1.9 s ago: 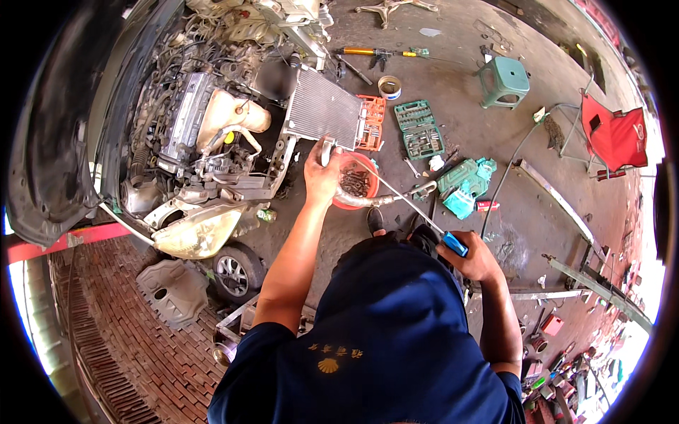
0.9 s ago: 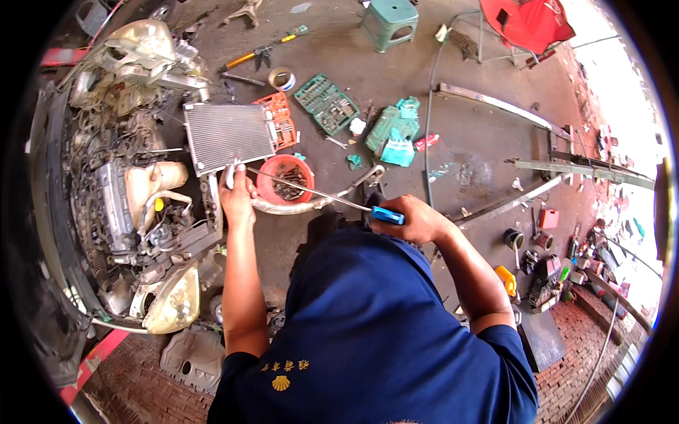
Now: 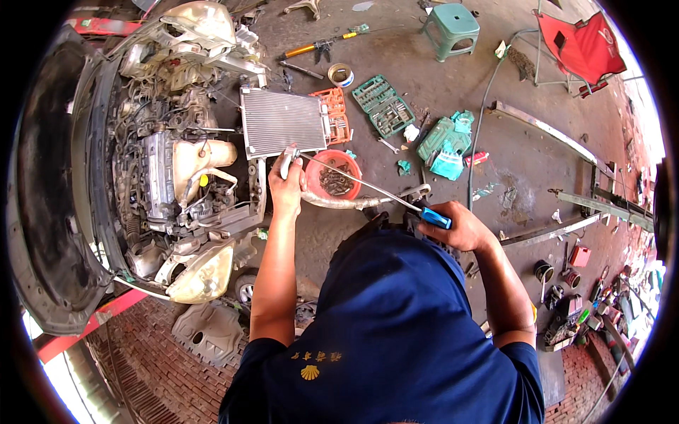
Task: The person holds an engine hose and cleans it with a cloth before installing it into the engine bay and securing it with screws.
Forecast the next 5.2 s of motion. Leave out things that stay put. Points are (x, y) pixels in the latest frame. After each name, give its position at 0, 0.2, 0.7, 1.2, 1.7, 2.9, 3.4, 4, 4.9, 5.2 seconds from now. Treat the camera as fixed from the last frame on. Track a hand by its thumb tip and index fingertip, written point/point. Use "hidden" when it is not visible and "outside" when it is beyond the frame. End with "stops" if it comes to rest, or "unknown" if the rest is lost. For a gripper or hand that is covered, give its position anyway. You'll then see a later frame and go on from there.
silver engine hose with metal fittings: (337, 202) (337, 201) (339, 200) (332, 197) (325, 186) (327, 234) (339, 224) (354, 198) (365, 184) (357, 194)
long blue-handled screwdriver: (393, 197) (392, 198) (390, 198) (394, 218) (470, 215) hidden hidden hidden hidden hidden
green and white striped cloth: (447, 164) (447, 164) (447, 164) (447, 164) (447, 164) (447, 164) (450, 161) (456, 162) (377, 155) (332, 147)
left hand: (299, 160)/(296, 145) (297, 162)/(294, 145) (299, 159)/(295, 143) (280, 157)/(279, 155) (266, 149)/(268, 139) (284, 217)/(278, 216) (304, 210)/(296, 208) (326, 186)/(315, 174) (359, 156)/(355, 121) (349, 162)/(352, 137)
right hand: (420, 230)/(431, 229) (421, 230)/(433, 230) (421, 233)/(427, 231) (432, 247)/(439, 241) (476, 236)/(485, 240) (398, 170)/(404, 169) (432, 166)/(438, 165) (474, 168)/(475, 168) (387, 173)/(389, 158) (347, 159)/(353, 137)

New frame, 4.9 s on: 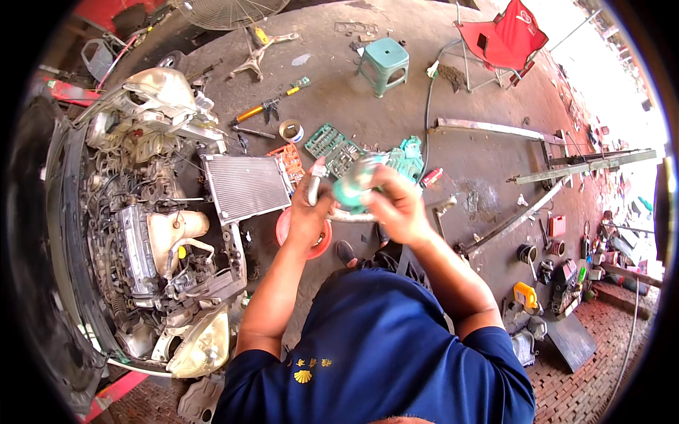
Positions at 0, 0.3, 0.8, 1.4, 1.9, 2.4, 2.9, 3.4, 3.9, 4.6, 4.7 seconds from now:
silver engine hose with metal fittings: (345, 216) (341, 226) (357, 229) (417, 189) (375, 211) (398, 243) (380, 229) (376, 216) (364, 219) (365, 184) (365, 192)
green and white striped cloth: (355, 182) (315, 185) (350, 206) (361, 203) (407, 157) (355, 154) (376, 124) (360, 141) (341, 140) (381, 148) (384, 147)
left hand: (335, 193)/(324, 163) (328, 199)/(326, 177) (345, 218)/(323, 176) (343, 214)/(332, 160) (296, 178)/(314, 136) (336, 196)/(371, 167) (295, 191)/(338, 152) (298, 162)/(346, 143) (303, 164)/(332, 151) (367, 189)/(344, 160) (369, 201)/(356, 184)
right hand: (366, 196)/(364, 183) (329, 194)/(330, 173) (347, 195)/(345, 188) (353, 180)/(348, 175) (421, 141)/(413, 133) (353, 140)/(344, 149) (388, 107)/(367, 104) (368, 106)/(346, 117) (342, 148)/(339, 143) (381, 145)/(381, 138) (387, 139)/(380, 138)

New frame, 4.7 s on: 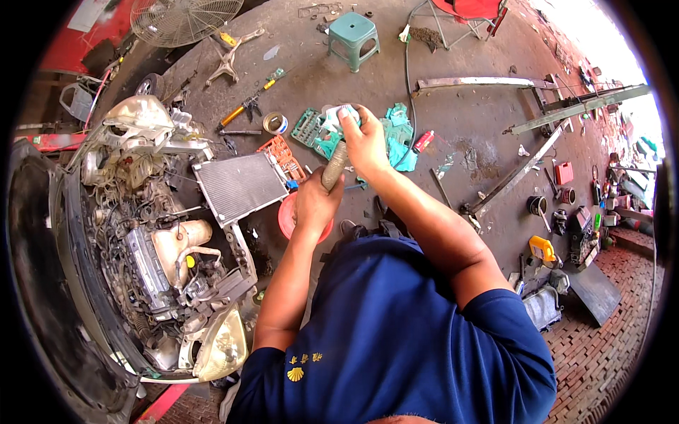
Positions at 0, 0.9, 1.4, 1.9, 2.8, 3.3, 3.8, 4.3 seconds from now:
silver engine hose with metal fittings: (334, 167) (289, 177) (287, 204) (323, 204) (317, 165) (309, 165) (306, 171) (319, 182)
green and white striped cloth: (339, 119) (386, 125) (405, 141) (381, 126) (371, 134) (342, 155) (346, 176) (377, 149)
left hand: (341, 176)/(325, 161) (305, 169)/(303, 171) (212, 189)/(224, 195) (269, 199)/(250, 192) (330, 159)/(333, 166) (336, 165)/(337, 154) (341, 184)/(344, 175) (333, 180)/(330, 188)
right hand: (343, 111)/(338, 111) (404, 113)/(393, 114) (425, 133)/(408, 125) (394, 112)/(387, 108) (381, 110)/(371, 114) (341, 143)/(346, 118) (340, 154)/(332, 157) (379, 137)/(382, 121)

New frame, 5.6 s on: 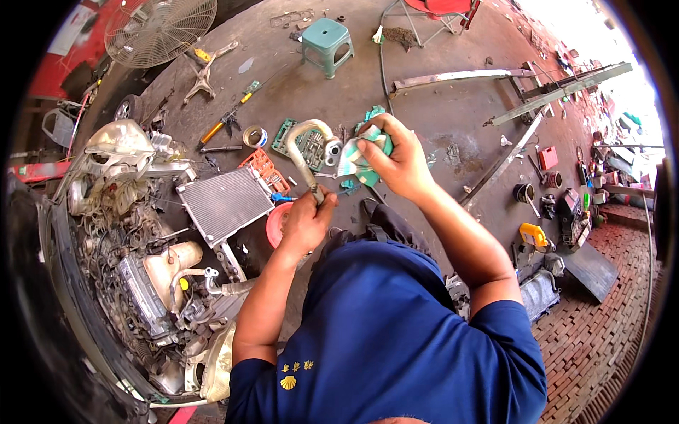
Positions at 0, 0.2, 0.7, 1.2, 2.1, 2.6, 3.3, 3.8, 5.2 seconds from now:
silver engine hose with metal fittings: (318, 197) (323, 200) (315, 208) (306, 194) (305, 210) (304, 190) (303, 207) (305, 217) (314, 214)
green and white striped cloth: (363, 156) (358, 164) (357, 182) (343, 184) (381, 150) (331, 181) (343, 183) (350, 193) (377, 174)
left hand: (332, 198)/(331, 205) (336, 202)/(331, 205) (328, 210)/(322, 212) (330, 208)/(332, 195) (321, 209)/(324, 219) (329, 205)/(329, 198) (316, 207)/(311, 211) (313, 221)/(303, 217) (329, 213)/(332, 222)
right hand: (363, 147)/(367, 137) (356, 157)/(350, 138) (353, 172)/(352, 158) (342, 172)/(338, 160) (383, 137)/(384, 131) (326, 171)/(328, 156) (339, 187)/(342, 183) (358, 202)/(356, 192) (373, 160)/(363, 156)

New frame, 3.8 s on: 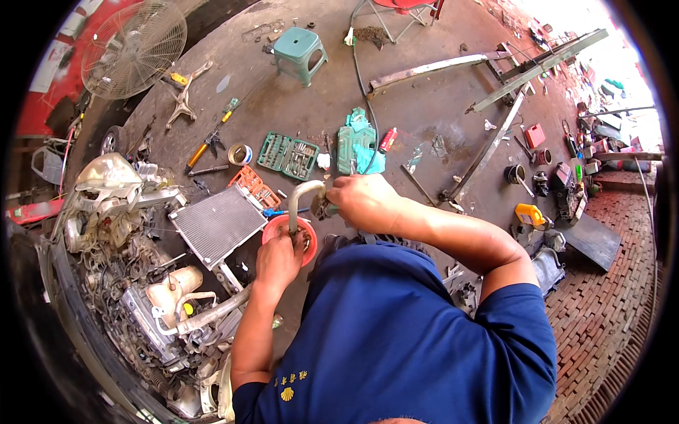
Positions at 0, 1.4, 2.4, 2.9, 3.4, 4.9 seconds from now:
silver engine hose with metal fittings: (293, 231) (301, 227) (291, 201) (298, 247) (292, 331) (222, 297)
green and white striped cloth: (331, 204) (355, 182) (296, 153) (274, 226) (287, 264) (221, 393)
left hand: (301, 235)/(292, 231) (315, 225)/(320, 233) (300, 192)/(300, 197) (306, 247)/(299, 254) (297, 330)/(300, 332) (198, 308)/(203, 300)
right hand: (342, 211)/(339, 201) (351, 167)/(342, 163) (299, 159)/(296, 138) (260, 213)/(264, 211) (261, 272)/(267, 266) (241, 307)/(241, 300)

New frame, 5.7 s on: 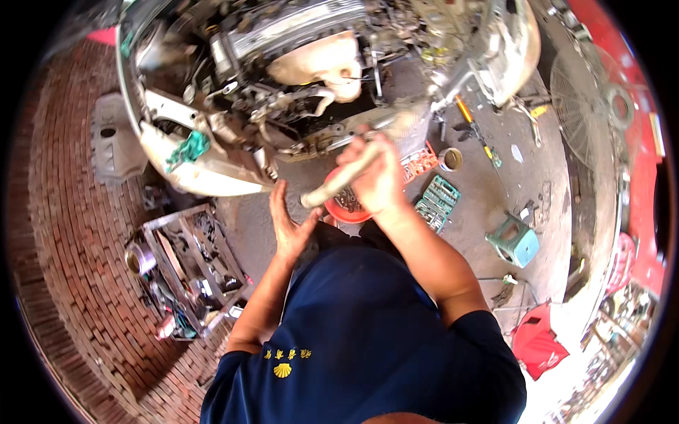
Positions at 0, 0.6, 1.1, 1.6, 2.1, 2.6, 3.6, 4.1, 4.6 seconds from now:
silver engine hose with metal fittings: (345, 175) (376, 175) (392, 149) (402, 57) (347, 29) (321, 49) (298, 91) (278, 100) (289, 53)
left hand: (320, 213)/(284, 183) (278, 186)/(280, 166) (312, 184)/(319, 168) (301, 191)/(312, 183) (303, 186)/(313, 181) (307, 135)/(312, 132) (289, 105)/(301, 93) (281, 92)/(291, 86) (301, 126)/(311, 121)
right hand: (380, 137)/(365, 133) (459, 107)/(441, 110) (387, 116)/(385, 110) outside/(405, 4) outside (298, 12)/(304, 26) (279, 56)/(269, 62) (264, 77)/(262, 73) (304, 29)/(299, 22)

